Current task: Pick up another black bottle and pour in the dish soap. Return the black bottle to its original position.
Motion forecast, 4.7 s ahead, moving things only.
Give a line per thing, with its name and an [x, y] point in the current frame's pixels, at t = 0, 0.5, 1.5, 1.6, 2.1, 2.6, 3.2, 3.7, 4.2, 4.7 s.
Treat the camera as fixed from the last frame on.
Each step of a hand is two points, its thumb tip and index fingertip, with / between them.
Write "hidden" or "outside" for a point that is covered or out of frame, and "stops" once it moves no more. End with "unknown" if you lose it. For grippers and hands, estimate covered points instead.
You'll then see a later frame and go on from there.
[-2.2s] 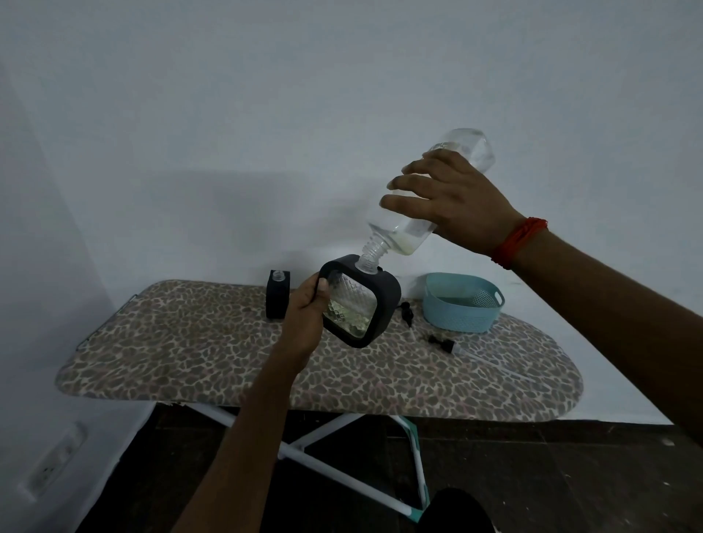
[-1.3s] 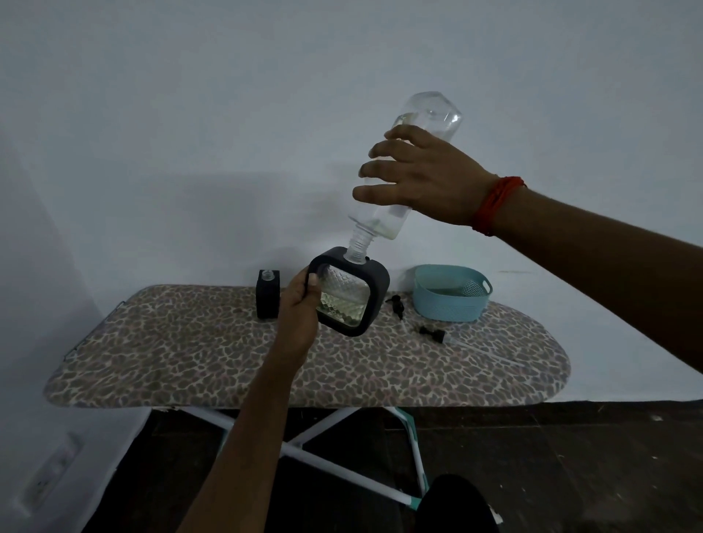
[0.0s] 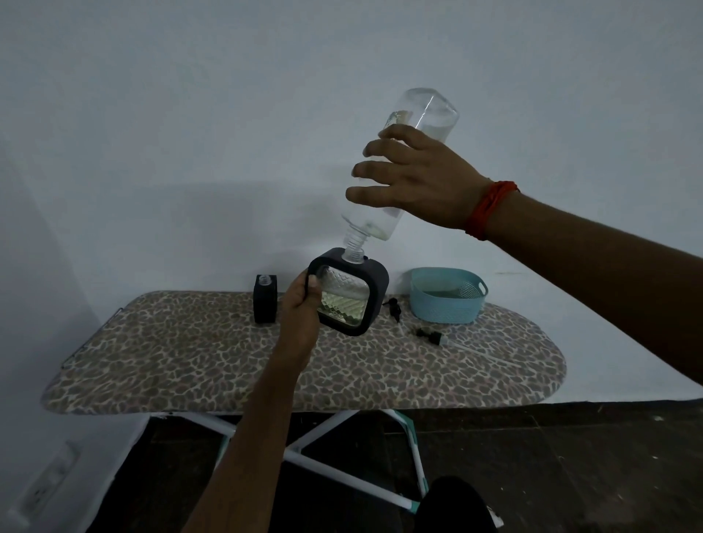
clear dish soap bottle: [399, 166] [395, 162] [384, 160] [385, 159] [391, 166] [405, 241] [444, 331] stops
black square bottle: [347, 291] [345, 290] [342, 287] [341, 286] [341, 287] [341, 290] [342, 293] [345, 297] [348, 304] [372, 299]
left hand: [314, 277]/[326, 267] [314, 278]/[325, 265] [309, 280]/[320, 271] [309, 280]/[320, 271] [307, 279]/[318, 270] [310, 279]/[321, 272] [312, 289]/[323, 279] [316, 294]/[329, 286] [319, 301]/[326, 304] [331, 312]/[326, 304]
right hand: [377, 170]/[354, 181] [370, 169]/[347, 180] [358, 168]/[339, 180] [361, 168]/[341, 182] [372, 168]/[348, 179] [394, 267]/[412, 227] [430, 339]/[455, 328] [435, 343]/[482, 316] [363, 317]/[376, 284] [376, 319]/[395, 300]

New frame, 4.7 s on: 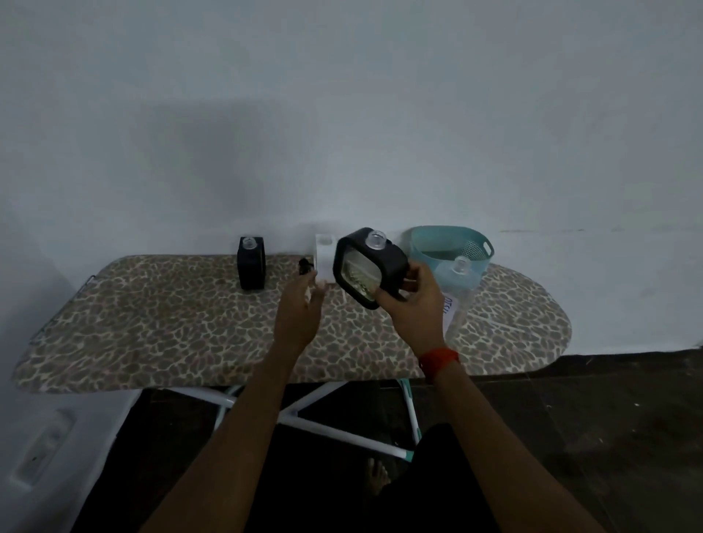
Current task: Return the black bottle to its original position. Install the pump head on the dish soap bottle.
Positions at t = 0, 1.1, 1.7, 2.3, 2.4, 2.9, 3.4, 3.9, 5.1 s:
clear dish soap bottle: [455, 295] [455, 295] [455, 295] [398, 287] [386, 289] [380, 295] stops
black square bottle: [370, 268] [365, 255] stops
black pump head with long tube: [430, 301] [430, 301] [430, 301] [430, 301] [429, 301] [427, 178] [412, 141] [407, 157] [384, 251]
left hand: [323, 281]/[318, 272] [333, 319]/[302, 299] [449, 319]/[402, 278] [421, 304]/[389, 278] [409, 306]/[371, 276] [400, 316]/[370, 280] stops
right hand: [374, 290]/[396, 268] [364, 286]/[384, 274] [504, 322]/[520, 323] [444, 310]/[451, 286] [437, 306]/[439, 295] [421, 190]/[425, 178] [403, 155]/[414, 139] [397, 170]/[407, 155] [379, 264]/[388, 260]

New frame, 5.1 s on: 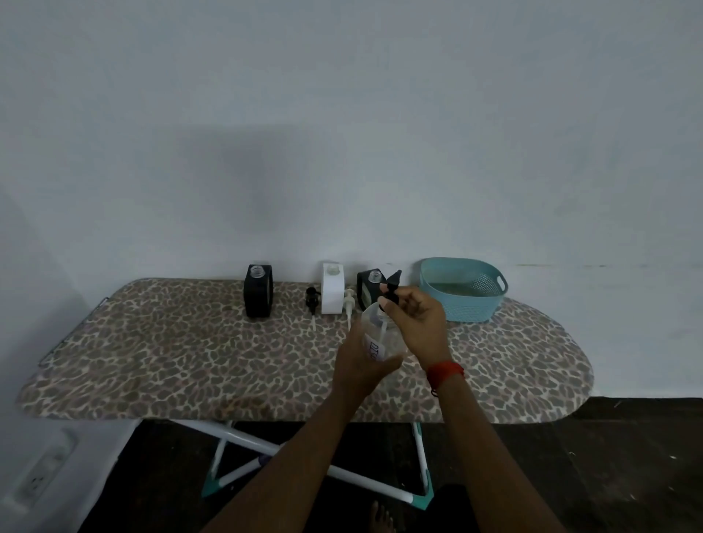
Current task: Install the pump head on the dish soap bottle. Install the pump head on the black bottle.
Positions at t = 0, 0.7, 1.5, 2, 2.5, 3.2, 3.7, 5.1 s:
clear dish soap bottle: [381, 332] [380, 332] [382, 333] [380, 336] [380, 332] [384, 335] [391, 336] [438, 333]
black pump head with long tube: [390, 287] [391, 295] [390, 297] [389, 298] [388, 293] [390, 297] [397, 297] [461, 286]
left hand: [405, 358]/[373, 315] [404, 357]/[375, 313] [402, 358]/[371, 319] [407, 360]/[368, 318] [405, 358]/[364, 320] [403, 374]/[371, 338] [357, 387]/[332, 360] [280, 311]/[236, 306]
right hand: [383, 302]/[392, 297] [368, 316]/[389, 288] [390, 316]/[383, 293] [373, 314]/[383, 292] [374, 309]/[381, 298] [374, 341]/[401, 304] [371, 366]/[396, 350] [303, 312]/[311, 301]

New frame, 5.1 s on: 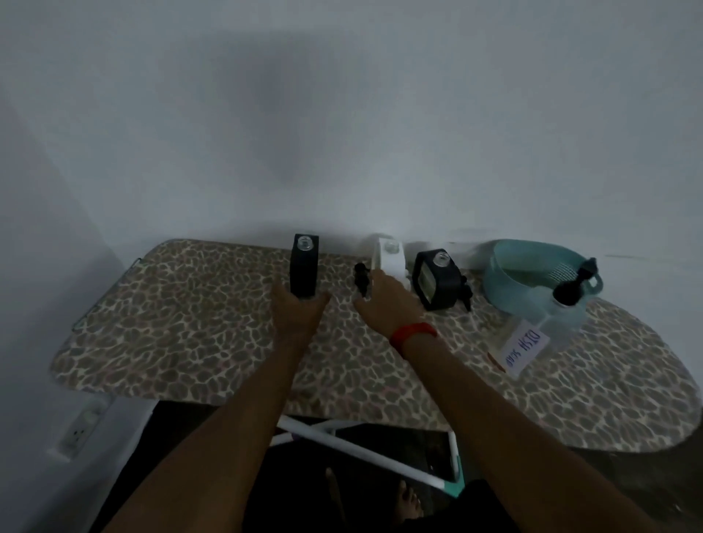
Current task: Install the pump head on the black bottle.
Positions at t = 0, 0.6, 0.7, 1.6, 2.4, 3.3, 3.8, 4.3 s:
black square bottle: [304, 266] [300, 270] [298, 269] [354, 296] [437, 349] [478, 376] [455, 373] [454, 346]
small black pump head: [361, 277] hidden hidden [386, 119] [461, 247] [515, 264] [483, 268] [483, 251]
left hand: [331, 292]/[280, 281] [305, 292]/[290, 272] [303, 293]/[286, 270] [335, 304]/[323, 269] [400, 333]/[391, 289] [437, 349]/[423, 305] [416, 350]/[408, 306] [414, 334]/[406, 284]
right hand: [360, 296]/[368, 283] [342, 269]/[345, 269] [343, 268]/[345, 268] [387, 140]/[386, 91] [468, 281]/[466, 238] [475, 311]/[474, 240] [425, 296]/[437, 237] [440, 281]/[443, 232]

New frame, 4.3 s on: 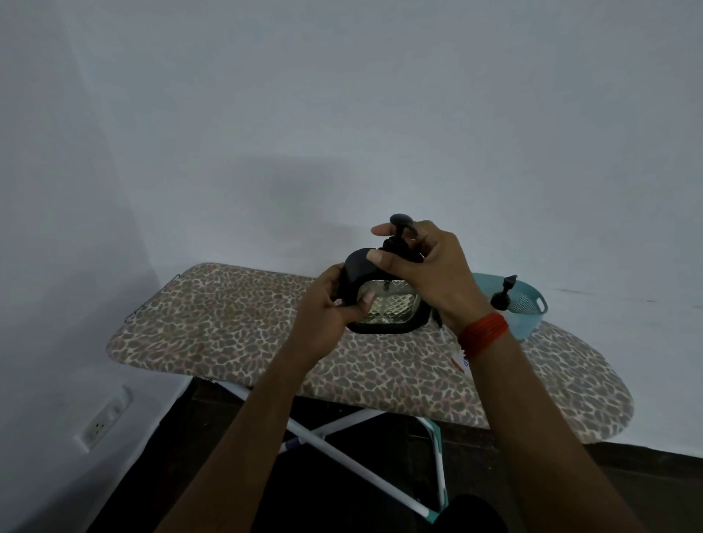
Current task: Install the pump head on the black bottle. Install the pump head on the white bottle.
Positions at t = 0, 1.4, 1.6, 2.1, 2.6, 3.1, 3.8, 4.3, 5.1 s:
black square bottle: [384, 293] [366, 318] [351, 296] [330, 274] [326, 278] stops
white square bottle: [382, 287] [382, 287] [382, 287] [382, 287] [382, 287] [374, 287] [352, 324] [338, 324] [340, 331]
small black pump head: [398, 238] [372, 270] [359, 254] [336, 250] [328, 257] stops
white pump head: [386, 306] [386, 306] [386, 306] [386, 306] [386, 306] [386, 306] [386, 306] [386, 306] [374, 281]
left hand: [368, 296]/[365, 267] [347, 317]/[349, 291] [330, 297]/[329, 282] [334, 339]/[307, 316] [333, 340]/[307, 316] [334, 340]/[307, 317] [334, 329]/[340, 299] [319, 326]/[321, 301] [324, 330]/[321, 313]
right hand: [375, 253]/[380, 231] [382, 314]/[379, 282] [361, 292]/[365, 269] [328, 271]/[344, 265] [311, 274]/[338, 272] [364, 282]/[381, 275] [364, 319]/[362, 290] [372, 285]/[381, 276] [370, 285]/[382, 280]

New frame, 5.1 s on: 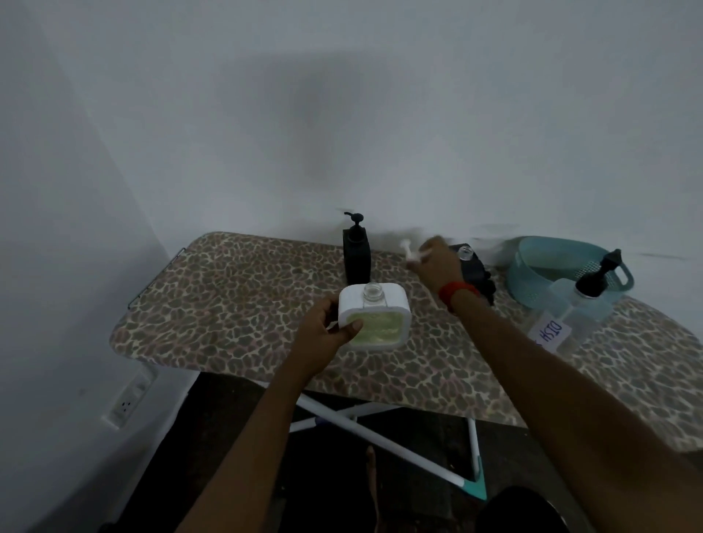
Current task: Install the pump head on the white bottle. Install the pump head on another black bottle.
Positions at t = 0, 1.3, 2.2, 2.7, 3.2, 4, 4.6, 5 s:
white square bottle: [375, 316] [390, 325] [389, 325] [390, 324] [391, 324] [394, 321] [402, 261] [404, 260]
white pump head: [413, 254] [396, 291] [395, 287] [394, 290] [397, 288] [399, 289] [407, 232] [409, 233]
left hand: [358, 322]/[352, 300] [381, 333]/[374, 312] [378, 334]/[374, 311] [381, 334]/[373, 312] [378, 335]/[373, 312] [382, 328]/[374, 312] [382, 337]/[360, 314] [383, 337]/[360, 312]
right hand: [408, 259]/[422, 252] [394, 303]/[396, 284] [375, 310]/[388, 292] [378, 310]/[384, 285] [378, 305]/[389, 289] [401, 325]/[410, 291] [400, 260]/[414, 249] [399, 258]/[427, 248]

